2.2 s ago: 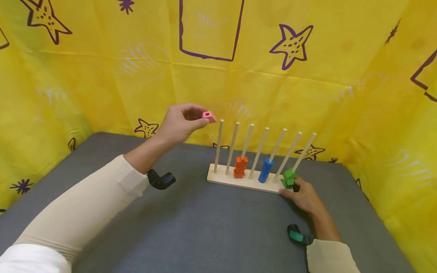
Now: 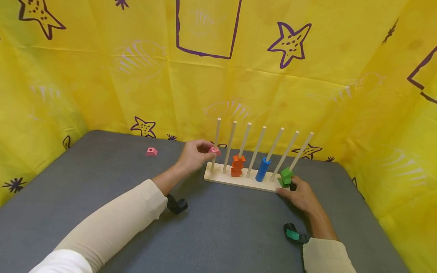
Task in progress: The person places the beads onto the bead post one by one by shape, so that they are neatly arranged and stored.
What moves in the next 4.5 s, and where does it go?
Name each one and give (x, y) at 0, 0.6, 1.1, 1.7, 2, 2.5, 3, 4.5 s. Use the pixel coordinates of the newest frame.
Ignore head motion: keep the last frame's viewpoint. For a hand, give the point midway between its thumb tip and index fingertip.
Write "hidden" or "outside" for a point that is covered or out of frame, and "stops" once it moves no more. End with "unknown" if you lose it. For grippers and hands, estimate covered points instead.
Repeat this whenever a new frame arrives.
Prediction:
pink trapezoid bead: (215, 151) (214, 162) (212, 169) stops
pink trapezoid bead: (152, 152) (152, 152) (152, 152) (152, 152) (152, 152) (152, 152) (153, 152) (179, 129)
left hand: (213, 152) (211, 164) (207, 171) (190, 157) (177, 147) (152, 137) (147, 145) (179, 128)

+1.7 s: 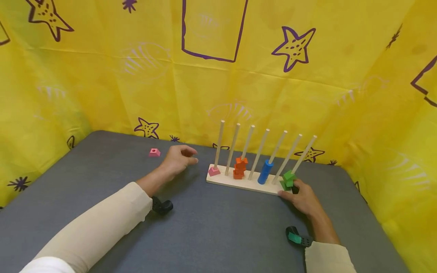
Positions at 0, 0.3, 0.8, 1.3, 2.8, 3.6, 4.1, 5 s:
pink trapezoid bead: (155, 152) (155, 152) (155, 152) (157, 153) (184, 131) (220, 115) (223, 121) (220, 146)
left hand: (193, 158) (180, 148) (156, 138) (151, 146) (183, 130) (219, 115) (223, 120) (219, 146)

